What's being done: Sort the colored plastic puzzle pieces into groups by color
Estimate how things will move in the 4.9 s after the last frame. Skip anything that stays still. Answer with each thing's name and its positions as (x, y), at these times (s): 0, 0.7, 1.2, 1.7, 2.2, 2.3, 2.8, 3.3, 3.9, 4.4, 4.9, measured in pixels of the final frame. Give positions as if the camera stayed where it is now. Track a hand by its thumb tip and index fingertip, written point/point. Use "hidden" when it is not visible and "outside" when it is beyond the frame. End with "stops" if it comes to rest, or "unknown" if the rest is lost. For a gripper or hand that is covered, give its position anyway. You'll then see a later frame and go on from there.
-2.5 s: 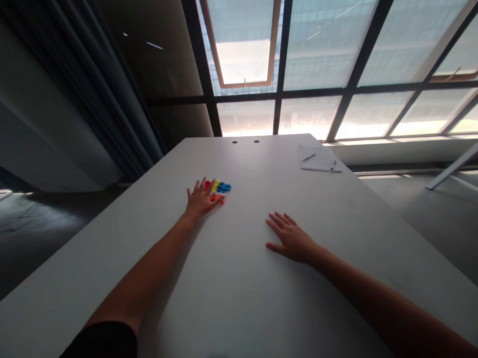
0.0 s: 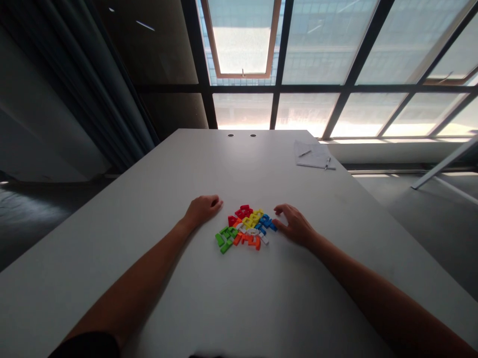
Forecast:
blue puzzle piece: (273, 226) (277, 214) (279, 209) (279, 207) (286, 190) (286, 182) (282, 168) stops
blue puzzle piece: (267, 223) (267, 223) (267, 223) (267, 223) (267, 223) (267, 223) (267, 223) (267, 223) (288, 195) (283, 178) (282, 171)
left hand: (221, 202)/(216, 209) (221, 203)/(218, 207) (226, 205)/(228, 197) stops
right hand: (272, 221)/(272, 214) (276, 220)/(271, 206) (282, 213)/(278, 213) (281, 214)/(276, 209) (281, 200)/(282, 190) (280, 192)/(283, 182) (277, 175)/(284, 166) (280, 205)/(276, 202) (288, 199)/(287, 199) (286, 181)/(284, 180) (281, 172)/(283, 167)

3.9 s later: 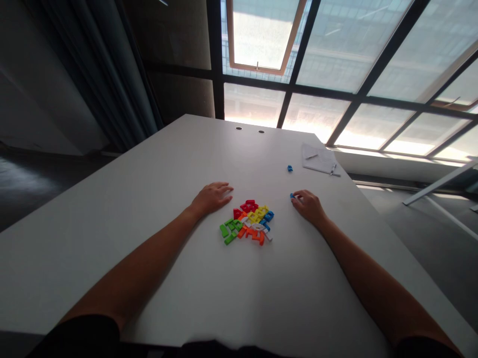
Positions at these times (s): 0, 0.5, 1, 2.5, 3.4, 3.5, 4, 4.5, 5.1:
blue puzzle piece: (293, 196) (288, 178) (288, 171) stops
blue puzzle piece: (269, 215) (269, 215) (269, 215) (275, 208) (281, 186) (280, 181) (280, 168) (285, 168) (285, 168)
right hand: (292, 199)/(291, 199) (290, 181)/(288, 180) (287, 173)/(288, 167) (274, 209)/(274, 210) (284, 193)/(280, 188) (281, 189)/(279, 183) (279, 174)/(279, 172) (282, 176)/(284, 170) (276, 210)/(269, 206)

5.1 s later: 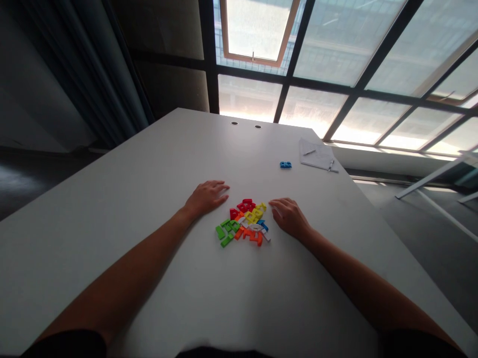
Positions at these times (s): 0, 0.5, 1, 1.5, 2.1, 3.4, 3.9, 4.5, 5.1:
blue puzzle piece: (263, 225) (263, 225) (262, 223) (290, 189) (293, 182) (294, 168) stops
yellow puzzle piece: (261, 207) (271, 197) (264, 206) (264, 206) (264, 206) (264, 206) (264, 206) (264, 206) (273, 193)
right hand: (273, 209)/(266, 204) (277, 205)/(269, 203) (271, 224)/(263, 229) (297, 196)/(289, 190) (296, 188)/(292, 181) (294, 171)/(294, 165) (293, 173)/(296, 163) (274, 206)/(268, 203) (275, 195)/(270, 194)

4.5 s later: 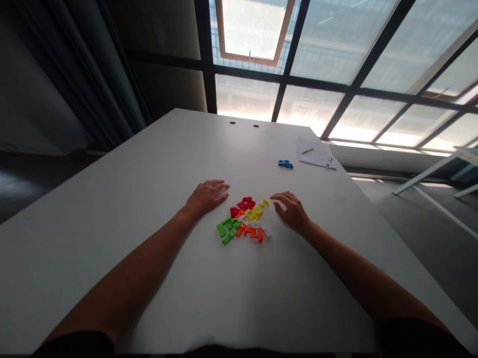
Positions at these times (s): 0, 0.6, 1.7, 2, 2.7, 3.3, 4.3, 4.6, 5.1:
yellow puzzle piece: (264, 203) (273, 191) (264, 163) stops
yellow puzzle piece: (258, 211) (258, 211) (258, 211) (258, 211) (258, 211) (259, 208) (259, 164) stops
right hand: (274, 203)/(268, 201) (275, 193)/(270, 192) (265, 167)/(264, 164) (266, 168)/(265, 160) (264, 179)/(260, 174) (263, 210)/(260, 211) (263, 168)/(261, 167) (265, 168)/(263, 162) (264, 170)/(260, 167)

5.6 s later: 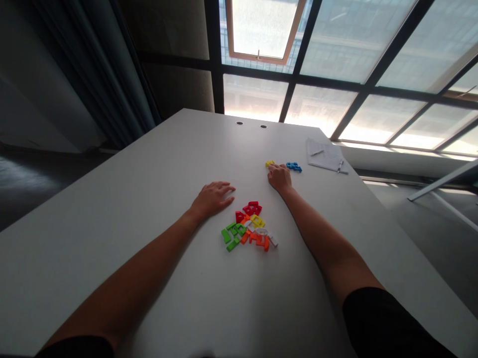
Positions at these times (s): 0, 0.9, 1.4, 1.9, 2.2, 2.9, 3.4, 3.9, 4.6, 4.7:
right hand: (271, 172)/(267, 170) (271, 172)/(266, 167) (271, 172)/(266, 169) (270, 173)/(266, 172) (270, 174)/(267, 174) (270, 176)/(266, 176) (270, 176)/(266, 176) (270, 176)/(266, 176) (252, 200)/(251, 200) (253, 207)/(252, 203)

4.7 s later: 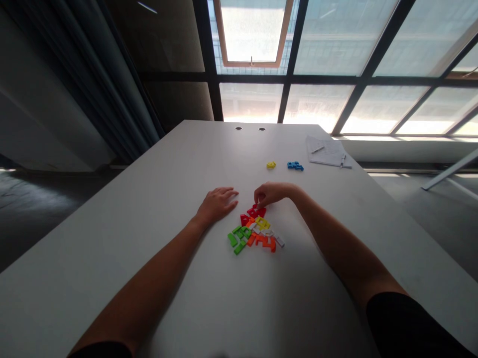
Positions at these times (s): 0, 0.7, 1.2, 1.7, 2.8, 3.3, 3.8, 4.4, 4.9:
yellow puzzle piece: (261, 221) (263, 219) (263, 220) (272, 190) (266, 188) (265, 187) (263, 184) (257, 179) (257, 161)
right hand: (257, 209)/(257, 205) (261, 221)/(260, 209) (265, 217)/(263, 216) (275, 184)/(271, 186) (271, 184)/(265, 186) (269, 187)/(263, 188) (267, 185)/(262, 186) (257, 186)/(256, 180) (255, 170)/(256, 164)

